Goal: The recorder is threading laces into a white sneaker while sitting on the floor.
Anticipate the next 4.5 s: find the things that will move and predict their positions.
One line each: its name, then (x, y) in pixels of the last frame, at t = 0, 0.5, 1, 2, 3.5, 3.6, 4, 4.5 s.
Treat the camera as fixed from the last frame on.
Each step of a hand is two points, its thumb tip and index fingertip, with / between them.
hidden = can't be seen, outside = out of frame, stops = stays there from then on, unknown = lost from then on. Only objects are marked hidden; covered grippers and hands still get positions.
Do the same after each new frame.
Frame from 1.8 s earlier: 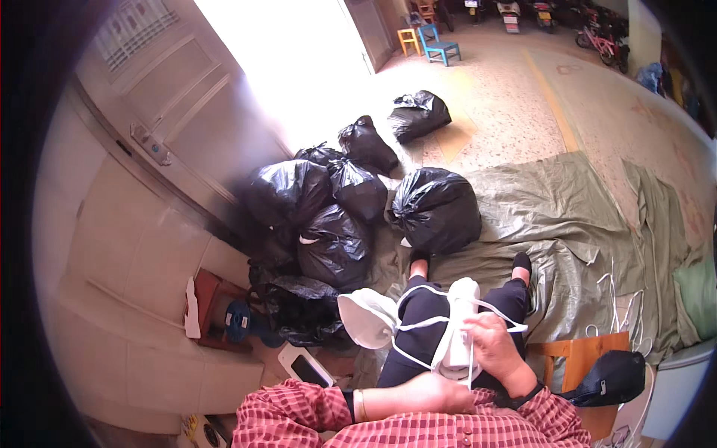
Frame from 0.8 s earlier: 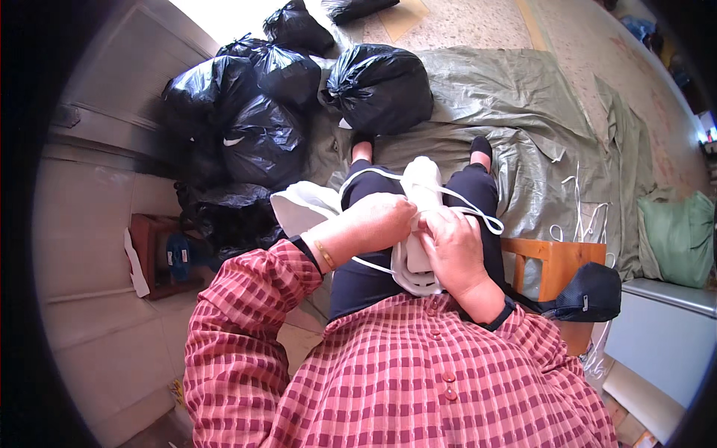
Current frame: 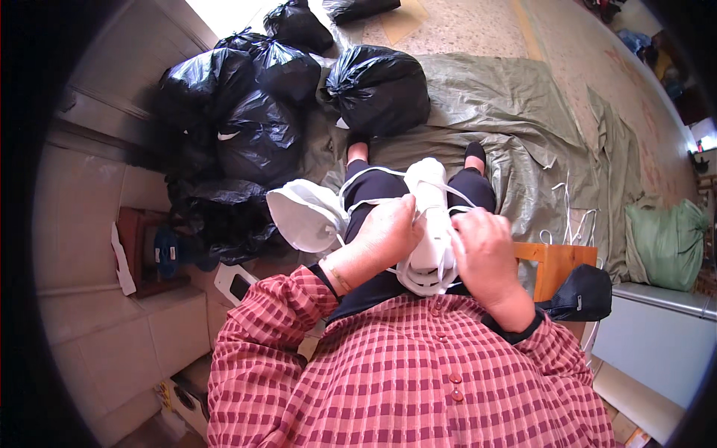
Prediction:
white sneaker: (428, 226) (426, 224) (434, 226) (433, 212) (426, 229) (428, 226) (434, 215) (431, 218)
white shoelace: (440, 217) (424, 205) (440, 198) (441, 209) (234, 138) (239, 171) (415, 242) (433, 237)
left hand: (414, 221)/(407, 217) (414, 227)/(415, 223) (425, 214)/(426, 211) (440, 221)/(445, 206) unknown
right hand: (453, 229)/(459, 225) (429, 220)/(430, 210) (450, 284)/(436, 273) (444, 225)/(441, 217) (418, 225)/(414, 199) (409, 246)/(405, 229) (436, 280)/(428, 267) (450, 222)/(451, 213)

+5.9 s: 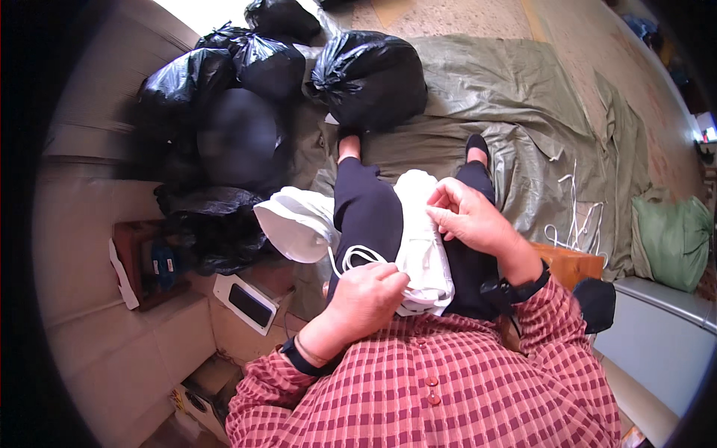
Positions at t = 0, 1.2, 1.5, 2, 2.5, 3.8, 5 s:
white shoelace: (409, 244) (423, 229) (418, 240) (419, 240) stops
left hand: (400, 289)/(398, 286) (328, 214)/(334, 222) (179, 225)/(181, 235) (356, 248)/(354, 250) (388, 249)/(394, 244) (396, 251)/(396, 237) (423, 248)/(422, 241)
right hand: (430, 220)/(437, 206) (536, 228)/(537, 238) (627, 205)/(623, 212) (479, 245)/(472, 241) (458, 245)/(455, 237) (450, 251)/(450, 238) (429, 246)/(428, 232)

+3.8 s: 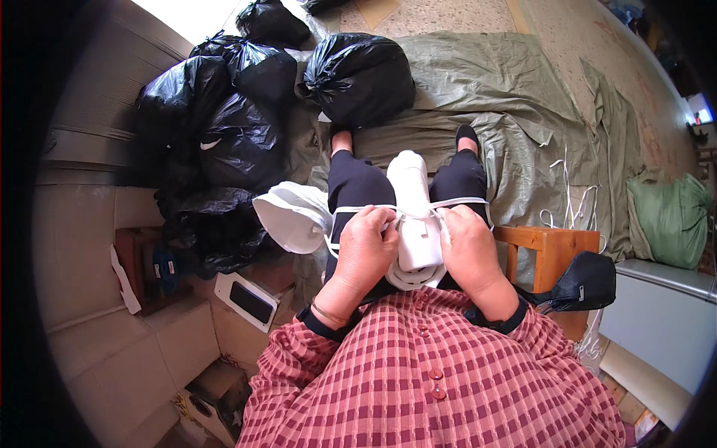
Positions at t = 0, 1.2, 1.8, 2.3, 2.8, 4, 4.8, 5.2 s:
white sneaker: (416, 222) (415, 221) (419, 223) (415, 221) (415, 224) (412, 223) (409, 203) (413, 225)
white shoelace: (417, 213) (416, 214) (287, 230) (330, 232) (400, 236) (408, 246) (430, 262) (455, 201)
left hand: (390, 229)/(389, 215) (415, 222)/(414, 216) (160, 287)/(158, 287) (214, 233)/(189, 208) (395, 254)/(416, 223) (412, 277)/(414, 267) (432, 261)/(444, 240) (392, 233)/(393, 215)
right hand: (443, 227)/(442, 213) (421, 220)/(420, 207) (419, 240)/(415, 182) (409, 263)/(404, 254) (428, 294)/(417, 282) (412, 209)/(428, 185) (431, 246)/(402, 227) (498, 188)/(480, 210)

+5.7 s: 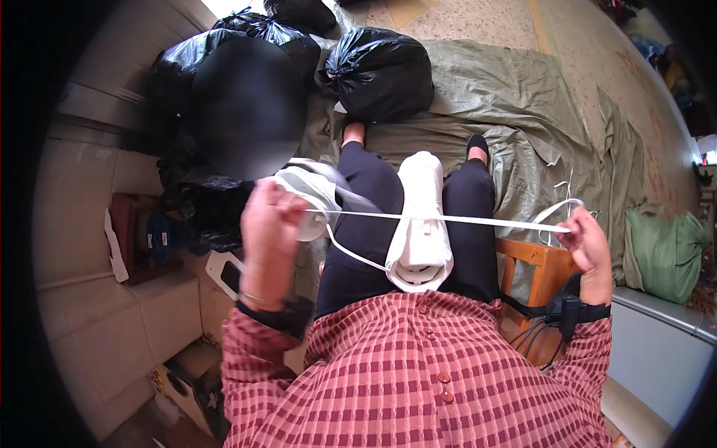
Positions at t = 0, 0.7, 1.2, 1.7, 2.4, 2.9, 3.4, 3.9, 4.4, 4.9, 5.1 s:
white sneaker: (421, 224) (421, 224) (421, 222) (422, 222) (421, 222) (435, 220) (426, 223) stops
white shoelace: (426, 218) (420, 226) (429, 222) (425, 223) (423, 219) (445, 216) (430, 220) stops
left hand: (263, 174)/(272, 188) (383, 233)/(388, 228) (398, 221)/(391, 225) (404, 228)/(392, 224) (395, 241)/(405, 228) (418, 215)/(426, 201) (404, 242)/(410, 228) (413, 235)/(423, 221) (412, 233)/(415, 228) (412, 234)/(416, 223) (419, 235)/(424, 221)
right hand: (576, 210)/(573, 219) (465, 234)/(463, 233) (452, 224)/(455, 221) (440, 236)/(451, 218) (445, 238)/(439, 225) (476, 216)/(468, 214) (453, 219)/(445, 211) (438, 241)/(440, 222) (436, 236)/(442, 221) (437, 235)/(440, 222) (442, 235)/(442, 226)

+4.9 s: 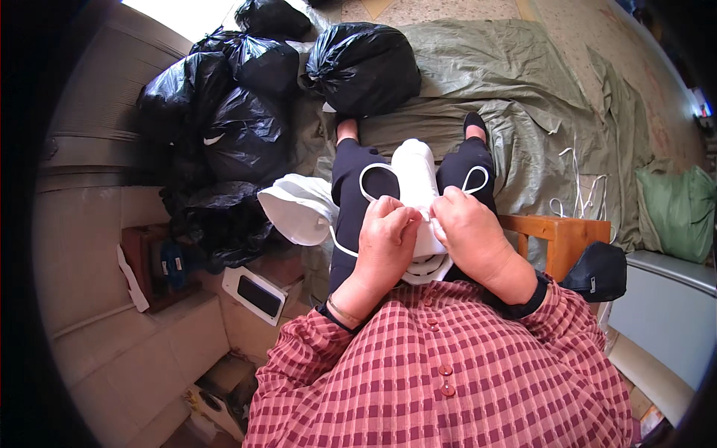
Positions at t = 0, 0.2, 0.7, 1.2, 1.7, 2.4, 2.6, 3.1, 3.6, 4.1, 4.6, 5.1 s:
white shoelace: (425, 209) (425, 209) (444, 202) (440, 203) (444, 204) (444, 202) (444, 202) (423, 202) (401, 193) (419, 210) (410, 211) (392, 224)
left hand: (414, 225)/(416, 214) (420, 225)/(422, 211) (425, 226)/(427, 214) (424, 188)/(420, 180) (421, 219)/(424, 207) (417, 225)/(420, 213) (420, 214)/(419, 208) (367, 65)/(372, 73) (215, 50)/(222, 49) (402, 229)/(406, 215) (382, 217)/(381, 215) (228, 244)/(227, 253)
right hand: (439, 223)/(440, 209) (443, 223)/(442, 214) (475, 218)/(469, 195) (459, 222)/(456, 212) (469, 217)/(467, 214) (469, 217)/(468, 211) (471, 219)/(468, 209) (439, 223)/(436, 214) (439, 221)/(439, 215) (435, 219)/(427, 202) (427, 203)/(435, 189) (462, 199)/(453, 185)

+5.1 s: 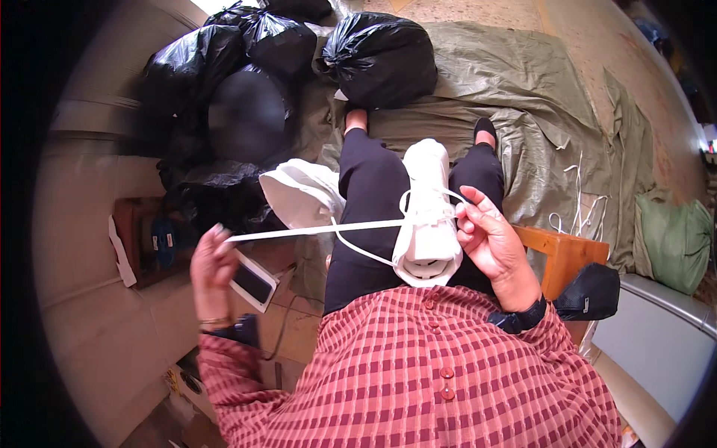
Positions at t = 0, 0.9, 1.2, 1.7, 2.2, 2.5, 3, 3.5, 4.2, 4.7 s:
white shoelace: (398, 223) (445, 216) (446, 216) (437, 219) (434, 220) (432, 221) (434, 220) (433, 220) (434, 223) (454, 216)
left hand: (225, 227)/(224, 238) (397, 242)/(410, 226) (402, 239)/(421, 216) (404, 239)/(432, 218) (403, 234)/(405, 226) (381, 237)/(377, 235) (404, 233)/(400, 229) (414, 226)/(405, 224) (381, 246)/(384, 238) (378, 250)/(386, 233)
right hand: (471, 205)/(463, 191) (514, 202)/(515, 189) (512, 199)/(508, 189) (447, 215)/(450, 208) (445, 213)/(444, 222) (483, 194)/(474, 191) (453, 223)/(455, 216) (448, 221)/(455, 214) (474, 197)/(463, 197) (604, 156)/(587, 115)

